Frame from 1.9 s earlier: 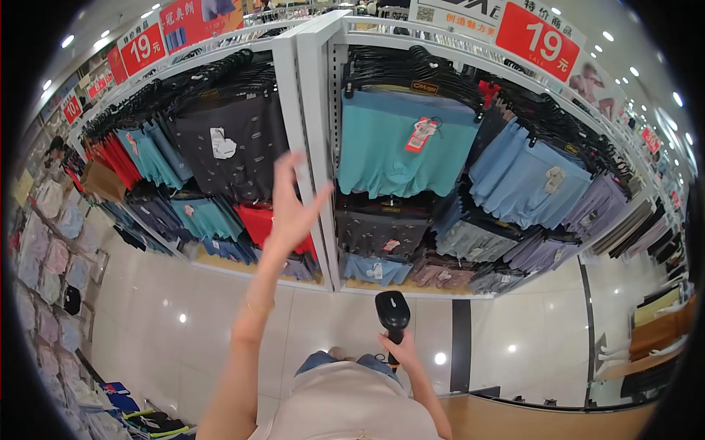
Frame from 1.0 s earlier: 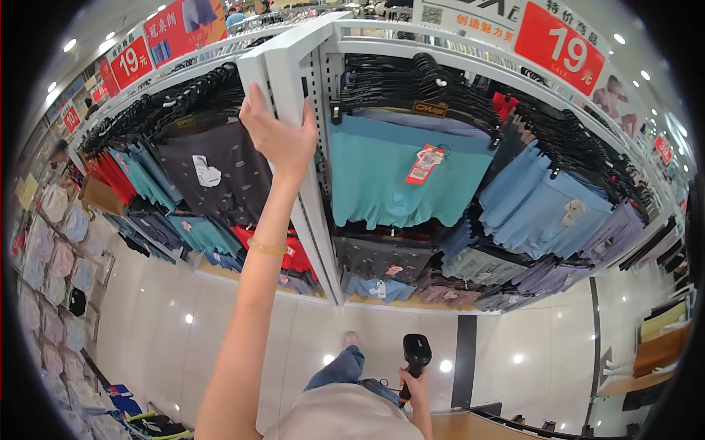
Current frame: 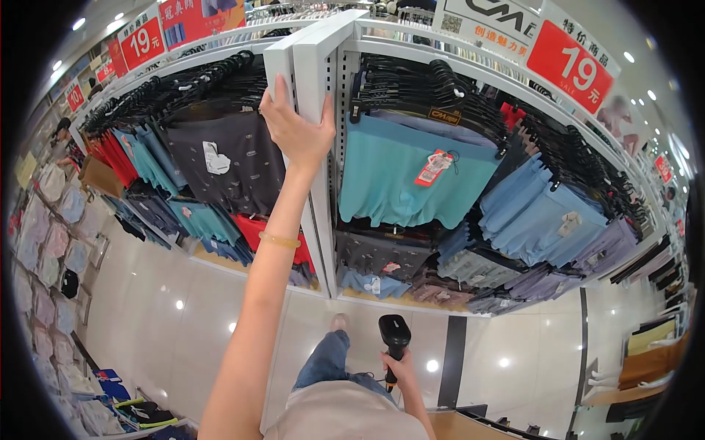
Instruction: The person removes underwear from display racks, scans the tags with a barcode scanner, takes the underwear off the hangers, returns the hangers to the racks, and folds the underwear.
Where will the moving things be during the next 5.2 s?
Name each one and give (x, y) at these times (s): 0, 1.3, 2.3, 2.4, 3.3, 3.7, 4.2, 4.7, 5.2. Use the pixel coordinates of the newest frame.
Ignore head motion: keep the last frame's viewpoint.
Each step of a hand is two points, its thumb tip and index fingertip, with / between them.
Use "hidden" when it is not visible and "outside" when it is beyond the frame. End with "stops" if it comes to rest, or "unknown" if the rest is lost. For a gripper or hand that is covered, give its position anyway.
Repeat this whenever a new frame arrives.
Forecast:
black barcode scanner: (394, 337) (402, 346) (403, 339) (405, 339) (383, 301) (405, 342) (414, 363) (395, 363) (395, 358)
left hand: (328, 97)/(277, 77) (334, 99)/(284, 77) (335, 98)/(286, 74) (335, 99)/(285, 72) (328, 105)/(270, 74) (330, 111)/(291, 95) (332, 118)/(286, 105) (324, 120)/(294, 102) (323, 119)/(293, 101)
right hand: (380, 355)/(387, 350) (387, 364)/(395, 362) (386, 354)/(394, 352) (387, 352)/(395, 351) (366, 314)/(374, 313) (389, 355)/(395, 356) (398, 374)/(405, 375) (380, 376)/(387, 374) (381, 372)/(388, 371)

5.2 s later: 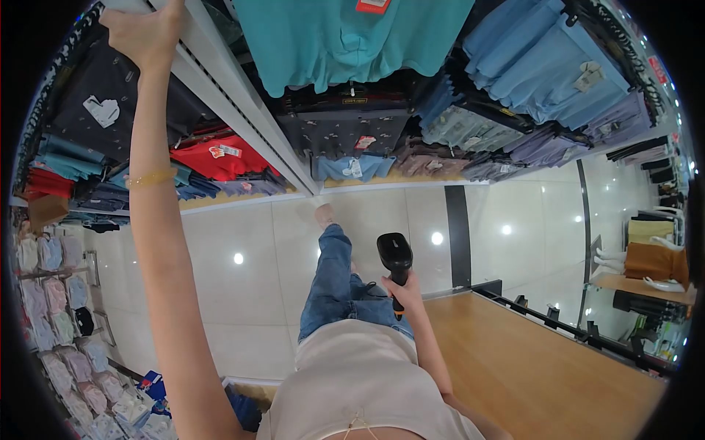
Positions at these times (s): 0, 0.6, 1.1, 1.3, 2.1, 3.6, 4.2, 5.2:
black barcode scanner: (395, 257) (400, 241) (389, 242) (388, 239) (390, 247) (436, 90) (436, 93) (435, 103)
right hand: (382, 279)/(391, 276) (386, 260)/(394, 257) (378, 262)/(385, 255) (375, 259)/(383, 251) (378, 267)/(385, 258) (418, 78)/(430, 78) (413, 85)/(425, 82) (414, 102)/(424, 93)

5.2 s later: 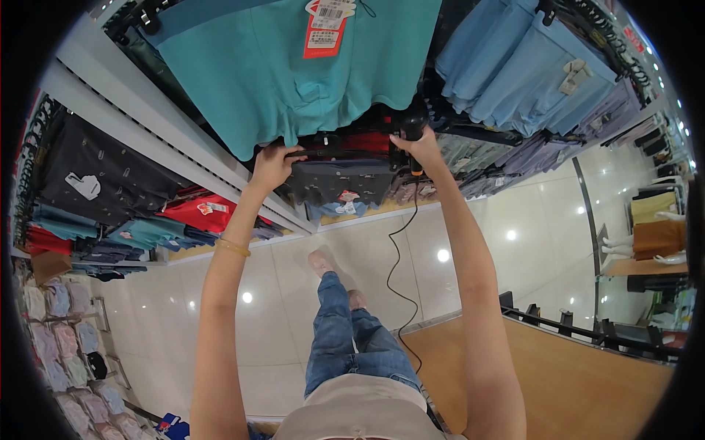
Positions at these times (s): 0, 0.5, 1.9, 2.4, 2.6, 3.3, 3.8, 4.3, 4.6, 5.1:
black barcode scanner: (414, 136) (405, 139) (406, 299) (401, 312) (408, 313) (415, 312) (414, 313) (414, 314) (411, 311) (410, 309)
left hand: (293, 159)/(299, 150) (291, 161)/(293, 147) (302, 267)/(305, 261) (290, 190)/(289, 174) (283, 159)/(279, 145) (268, 150)/(272, 141) (278, 142)/(275, 136) (282, 151)/(289, 147) stops
right hand: (391, 139)/(402, 126) (384, 133)/(393, 128) (393, 311)/(399, 305) (389, 326)/(397, 316) (396, 327)/(403, 317) (402, 323)/(409, 316) unknown

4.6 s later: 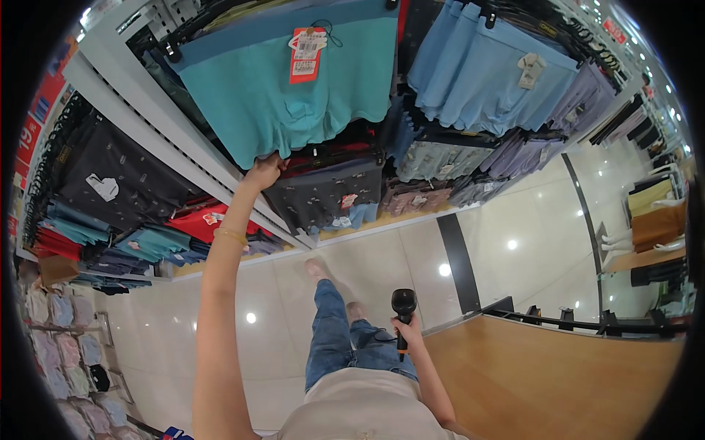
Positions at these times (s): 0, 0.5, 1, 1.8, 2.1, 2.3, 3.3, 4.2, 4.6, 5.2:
black barcode scanner: (403, 308) (402, 307) (402, 305) (401, 305) (400, 305) (399, 304) (400, 305) (402, 304) (411, 163) (393, 135)
right hand: (392, 319)/(399, 313) (390, 317)/(398, 311) (390, 315)/(397, 309) (390, 315)/(397, 309) (388, 315)/(396, 308) (388, 314)/(396, 308) (389, 314)/(396, 308) (389, 312)/(397, 305) (394, 176)/(398, 172) (376, 129)/(385, 127)

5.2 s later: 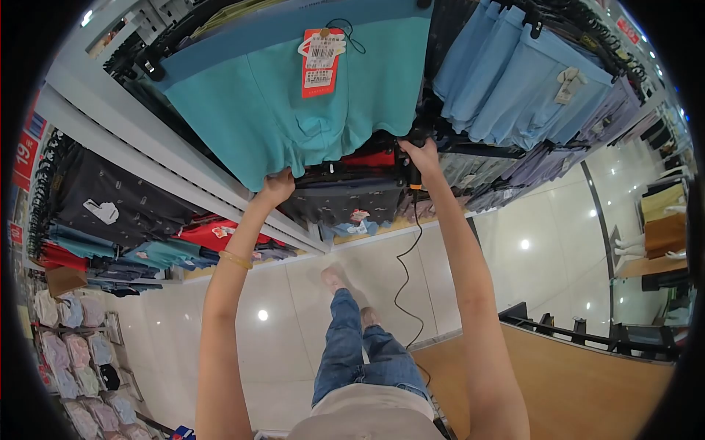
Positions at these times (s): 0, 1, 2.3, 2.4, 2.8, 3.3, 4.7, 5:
black barcode scanner: (416, 147) (407, 155) (363, 340) (363, 345) (330, 353) (328, 361) (345, 335) (346, 340)
left hand: (288, 182)/(289, 174) (293, 172)/(297, 168) (374, 355)/(380, 339) (374, 357)/(385, 339) (329, 347)/(341, 343) (326, 351)/(333, 357) (350, 331)/(352, 336) (352, 336)/(354, 342)
right hand: (398, 141)/(406, 138) (391, 157)/(400, 148) (366, 367)/(368, 343) (365, 375)/(369, 347) (369, 379)/(359, 370) (421, 238)/(418, 232) (458, 143)/(462, 143) (457, 140)/(462, 141)

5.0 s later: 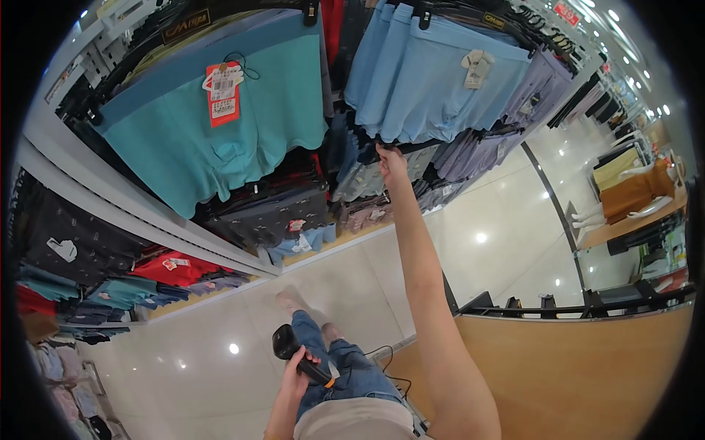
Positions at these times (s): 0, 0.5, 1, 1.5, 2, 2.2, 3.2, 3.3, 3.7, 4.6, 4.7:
black barcode scanner: (296, 352) (303, 349) (372, 305) (403, 328) (401, 325) (402, 324) (301, 439) outside (368, 368) (322, 386) (323, 383)
gray patterned underwear on a black hanger: (412, 165) (412, 165) (412, 165) (409, 168) (398, 170) (387, 170) (324, 272) (314, 273) (259, 381) (293, 370) (291, 363)
left hand: (301, 347)/(304, 352) (310, 346)/(311, 348) (368, 328)/(369, 312) (377, 143)/(376, 133) (388, 131)/(384, 124) (378, 131)/(373, 127) (264, 299)/(275, 302) (243, 311)/(256, 317) (190, 384)/(209, 389) (289, 393)/(291, 383) (291, 394)/(294, 380)
right hand: (377, 144)/(383, 145) (338, 239)/(339, 228) (364, 331)/(367, 324) (389, 344)/(392, 338) (387, 342)/(390, 335) (388, 340)/(391, 334) outside/(314, 427) outside/(305, 439) (340, 396)/(335, 372) (320, 411)/(301, 380) (318, 407)/(303, 376)

